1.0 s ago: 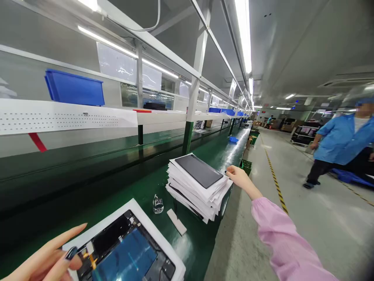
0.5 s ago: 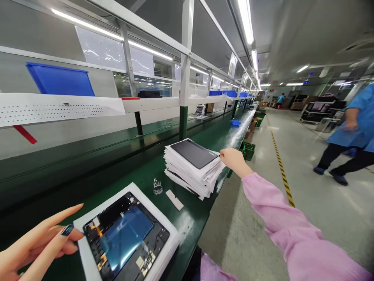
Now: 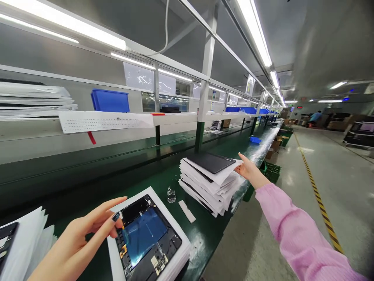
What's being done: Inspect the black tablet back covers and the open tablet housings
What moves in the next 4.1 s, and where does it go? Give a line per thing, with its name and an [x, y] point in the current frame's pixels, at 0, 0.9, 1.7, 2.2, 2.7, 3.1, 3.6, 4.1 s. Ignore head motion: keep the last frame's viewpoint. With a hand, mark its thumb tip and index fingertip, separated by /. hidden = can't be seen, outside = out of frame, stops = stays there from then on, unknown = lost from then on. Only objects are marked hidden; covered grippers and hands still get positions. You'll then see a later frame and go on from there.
black tablet back cover with white sheet: [212, 162] [161, 171] [129, 199] [136, 196] [139, 197] [138, 195] [132, 197] [134, 184]
left hand: [118, 217]/[122, 200] [121, 181]/[149, 178] [104, 191]/[109, 192] [101, 189]/[112, 179] [101, 191]/[113, 178] [102, 191]/[118, 182] [123, 177]/[122, 173] [125, 182]/[122, 182]
right hand: [228, 153]/[227, 155] [180, 155]/[179, 151] [155, 179]/[154, 185] [152, 169]/[149, 173] [149, 172]/[148, 177] [147, 174]/[145, 177] [139, 187]/[133, 187] [146, 180]/[143, 176]

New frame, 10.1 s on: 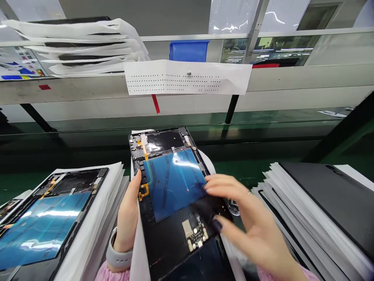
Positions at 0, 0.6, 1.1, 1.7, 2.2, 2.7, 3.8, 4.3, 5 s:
black tablet back cover with white sheet: [175, 191] [188, 193] [189, 192] [204, 208] [216, 214] [216, 216] [226, 218] stops
left hand: [149, 178]/[144, 167] [155, 183]/[147, 169] [154, 183]/[151, 173] [170, 178]/[186, 175] [175, 208]/[180, 177] [181, 204]/[179, 170] [185, 214]/[190, 188] [193, 217]/[189, 201] [185, 223]/[185, 187]
right hand: [217, 210]/[208, 203] [215, 182]/[218, 199] [218, 182]/[235, 202] [229, 176]/[220, 166] [242, 184]/[238, 161] [249, 189]/[243, 165] [255, 186]/[248, 164] [256, 190]/[252, 162] [258, 195]/[250, 166]

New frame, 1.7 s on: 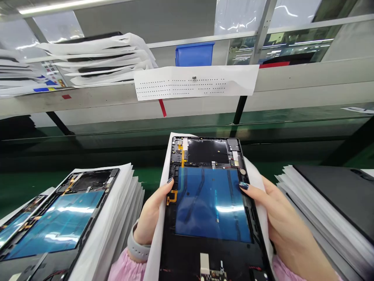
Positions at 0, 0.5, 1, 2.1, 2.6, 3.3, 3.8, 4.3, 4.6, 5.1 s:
black tablet back cover with white sheet: [210, 209] [222, 216] [222, 218] [231, 222] [231, 223] [231, 223] [229, 220] [230, 221] [226, 224] [197, 238]
left hand: [176, 178]/[193, 176] [181, 208]/[186, 178] [187, 204]/[185, 171] [191, 214]/[196, 188] [198, 217]/[195, 202] [191, 222]/[191, 188] [186, 225]/[189, 195] [182, 204]/[183, 188] [175, 199]/[177, 189] [161, 215]/[166, 209]
right hand: [237, 178]/[227, 167] [250, 187]/[246, 163] [258, 191]/[251, 167] [263, 188]/[257, 165] [265, 193]/[261, 164] [267, 198]/[260, 168] [274, 203]/[262, 174] [277, 206]/[256, 174] [261, 202]/[243, 175] [212, 188]/[212, 165]

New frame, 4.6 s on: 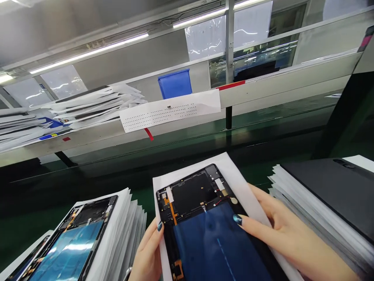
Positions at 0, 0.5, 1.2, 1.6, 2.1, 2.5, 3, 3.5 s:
black tablet back cover with white sheet: [210, 238] [195, 259] [195, 257] [194, 261] [195, 264] [202, 264] [205, 274] [203, 272]
left hand: [163, 220]/[168, 209] [159, 238]/[164, 232] [160, 238]/[166, 237] [163, 240]/[166, 236] [162, 239]/[169, 234] [170, 234]/[164, 221] [171, 235]/[168, 222] [175, 237]/[168, 222]
right hand: [230, 212]/[221, 187] [202, 202]/[202, 178] [198, 192]/[212, 211] [197, 194]/[206, 213] [202, 199]/[201, 194] [211, 202]/[205, 192] [219, 195]/[218, 190] [237, 206]/[235, 211]

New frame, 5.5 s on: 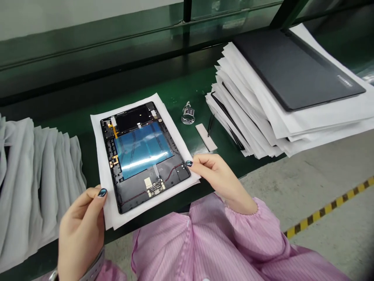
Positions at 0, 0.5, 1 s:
left hand: [117, 191]/[106, 199] [109, 193]/[99, 197] unknown
right hand: [188, 164]/[205, 176] [187, 157]/[202, 172] [196, 160]/[194, 151]

